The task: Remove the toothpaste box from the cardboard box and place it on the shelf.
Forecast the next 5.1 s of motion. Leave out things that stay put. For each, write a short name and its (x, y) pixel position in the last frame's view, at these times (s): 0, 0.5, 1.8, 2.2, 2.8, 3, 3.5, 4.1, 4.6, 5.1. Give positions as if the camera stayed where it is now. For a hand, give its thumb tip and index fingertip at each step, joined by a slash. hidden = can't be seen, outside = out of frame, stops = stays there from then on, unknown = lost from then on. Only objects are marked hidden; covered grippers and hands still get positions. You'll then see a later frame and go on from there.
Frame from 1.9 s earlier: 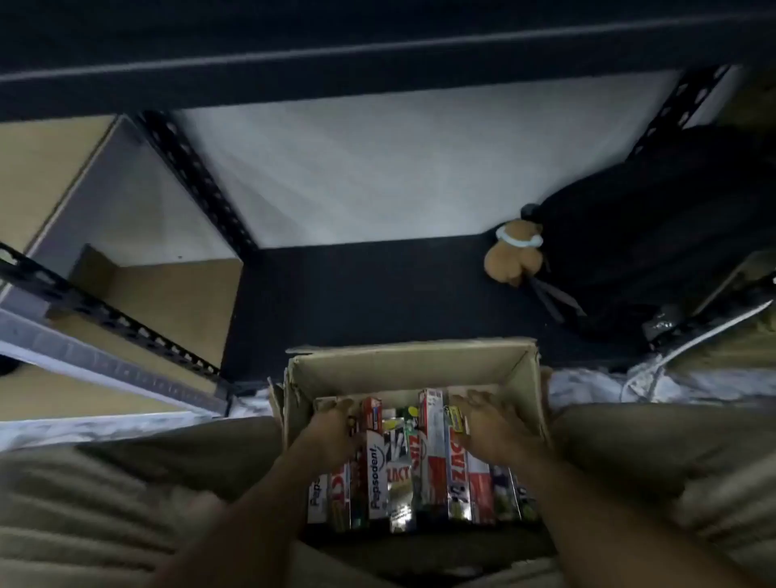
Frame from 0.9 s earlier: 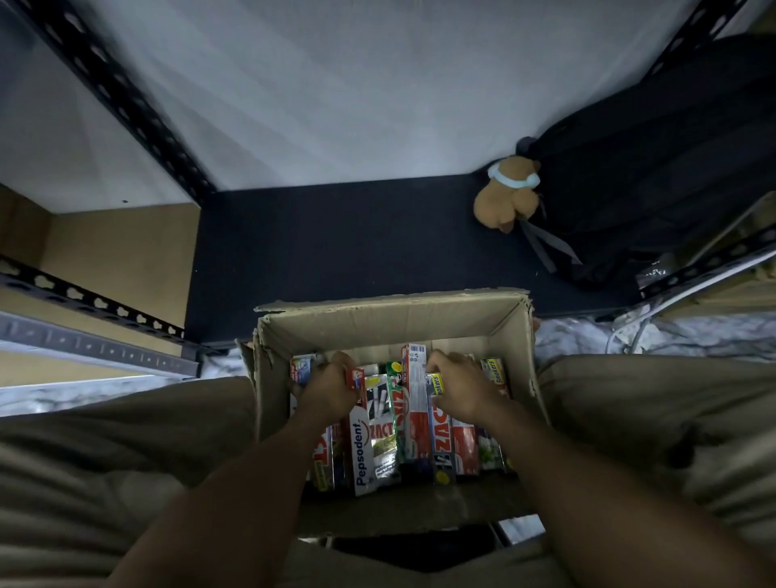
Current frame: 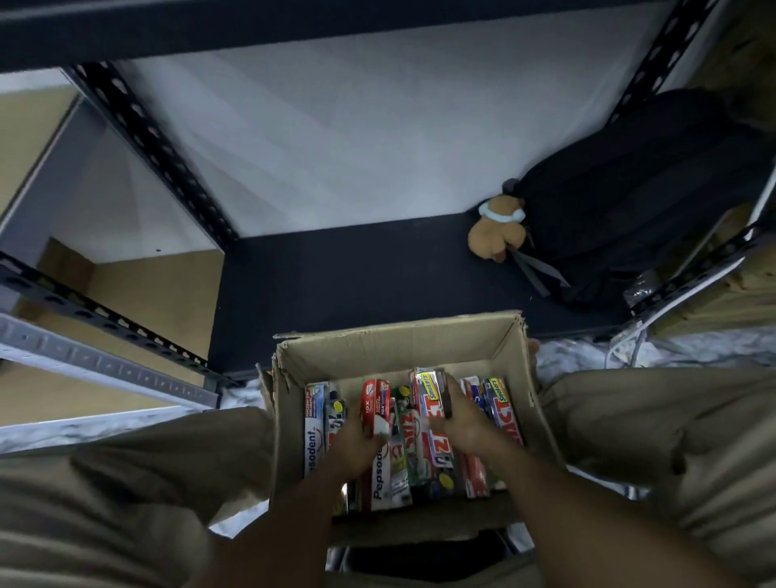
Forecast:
red and white Pepsodent toothpaste box: (378, 445) (376, 371) outside outside outside outside outside stops
silver Zact Smokers toothpaste box: (436, 430) (466, 325) outside outside outside outside outside outside stops
left hand: (393, 434)/(375, 394) (386, 371)/(388, 320) outside outside outside outside outside outside (368, 369)/(359, 324) (342, 405)/(340, 382)
right hand: (420, 421)/(438, 371) (454, 307)/(451, 259) outside outside outside outside outside outside (434, 396)/(426, 347) (416, 403)/(415, 365)

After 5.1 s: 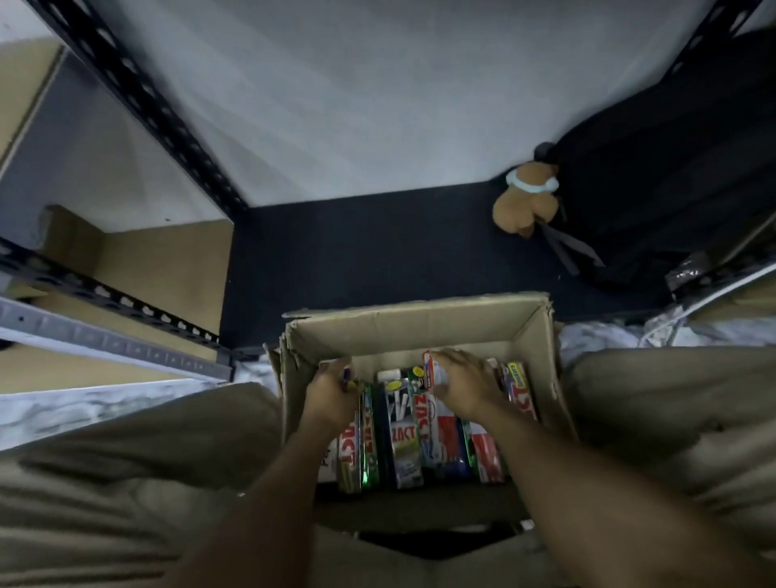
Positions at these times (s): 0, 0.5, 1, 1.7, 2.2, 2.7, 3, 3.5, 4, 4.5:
silver Zact Smokers toothpaste box: (349, 443) (350, 433) (356, 425) (362, 402) (365, 384) (320, 357) hidden outside outside outside
red and white Pepsodent toothpaste box: (441, 410) (440, 419) (440, 424) (425, 413) (472, 389) hidden hidden hidden outside outside
left hand: (353, 387)/(352, 362) (367, 427)/(336, 396) (371, 430)/(351, 411) (384, 397)/(362, 374) (378, 367)/(387, 350) (363, 327)/(340, 194) unknown
right hand: (430, 387)/(430, 347) (422, 391)/(434, 348) (428, 419)/(448, 387) (416, 402)/(424, 386) (451, 352)/(457, 326) (676, 222)/outside unknown

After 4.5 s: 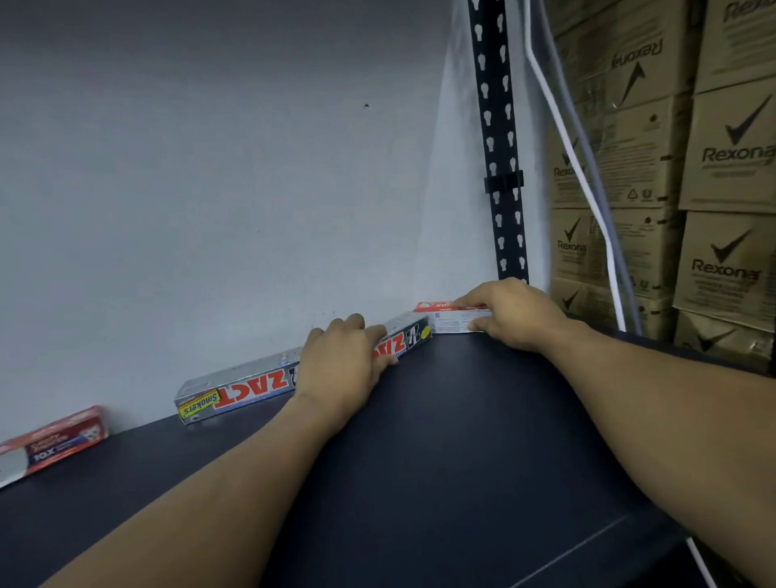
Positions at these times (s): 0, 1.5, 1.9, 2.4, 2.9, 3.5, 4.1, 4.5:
red and white Pepsodent toothpaste box: (473, 318) (484, 296) stops
left hand: (395, 349)/(381, 330) outside outside outside outside outside outside outside
right hand: (472, 324)/(450, 300) outside outside outside outside outside outside outside

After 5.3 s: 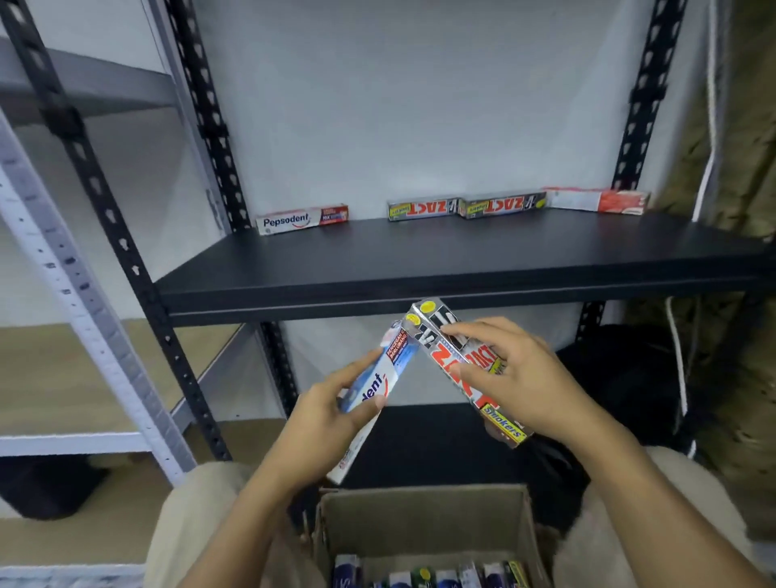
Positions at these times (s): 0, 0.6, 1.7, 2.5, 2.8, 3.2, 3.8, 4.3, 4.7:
blue and white Pepsodent toothpaste box: (372, 400) (296, 260) (266, 227) (261, 232) stops
silver Zact Smokers toothpaste box: (469, 373) (433, 240) (347, 217) stops
left hand: (384, 395)/(380, 345) (305, 258)/(319, 226) (275, 224)/(278, 205) (312, 239)/(302, 228) (340, 299)/(326, 259) (388, 474)/(373, 426) outside/(385, 586) outside/(376, 570) outside/(377, 580)
right hand: (455, 368)/(444, 328) (422, 242)/(401, 226) (349, 216)/(330, 209) (352, 246)/(357, 225) (374, 324)/(375, 275) (432, 483)/(432, 439) outside/(438, 555) (437, 587)/(425, 548) (442, 586)/(432, 563)

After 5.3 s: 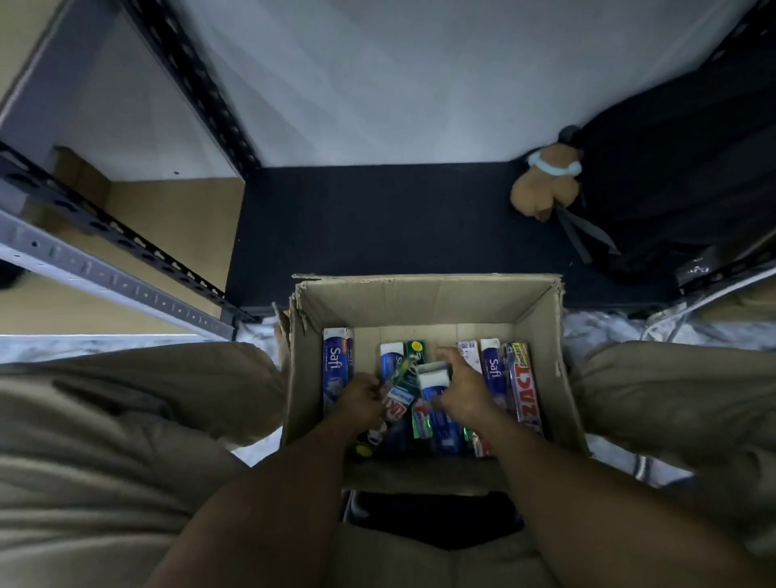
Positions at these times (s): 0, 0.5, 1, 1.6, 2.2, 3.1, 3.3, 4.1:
green Zact Whitening toothpaste box: (388, 410) (397, 378) (451, 326) (491, 254) hidden outside outside outside
blue Safi toothpaste box: (440, 410) (456, 400) (531, 337) (633, 238) hidden hidden outside outside
left hand: (383, 413)/(382, 393) (405, 374)/(400, 367) (473, 345)/(447, 295) (499, 243)/(469, 200) unknown
right hand: (431, 406)/(431, 358) (449, 358)/(463, 352) (494, 245)/(536, 224) (537, 204)/(598, 93) unknown

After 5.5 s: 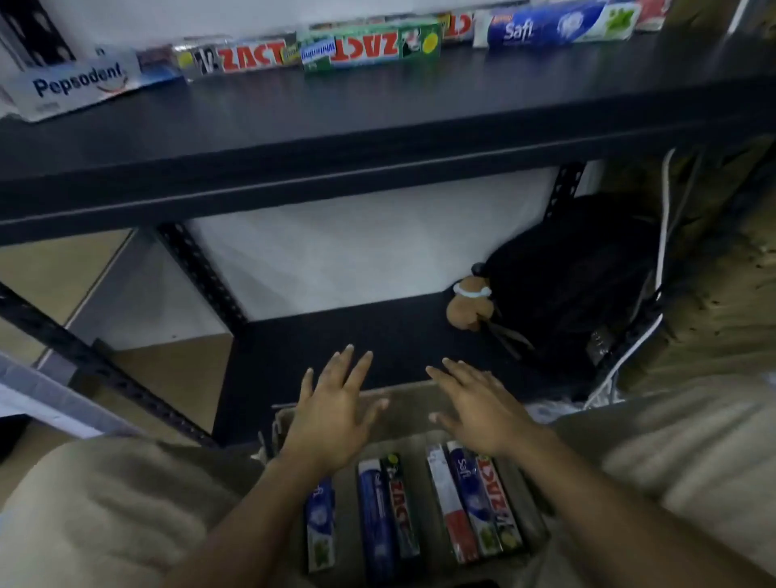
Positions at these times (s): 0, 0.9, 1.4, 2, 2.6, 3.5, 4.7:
blue Safi toothpaste box: (320, 521) (322, 504) (333, 526) (334, 528) (337, 503) (347, 510) (349, 461)
red and white Pepsodent toothpaste box: (451, 503) (445, 491) (448, 493) (448, 500) (419, 505) (410, 508) (415, 449)
left hand: (385, 394)/(368, 346) (336, 475)/(320, 443) (341, 497)/(337, 470) (346, 531)/(333, 496) (353, 488)/(348, 483) (349, 508)/(339, 487) (351, 455)/(357, 435)
right hand: (432, 411)/(430, 361) (436, 481)/(428, 436) (435, 481)/(431, 448) (432, 503)/(441, 460) (433, 512)/(430, 475) (409, 497)/(402, 477) (411, 447)/(396, 422)

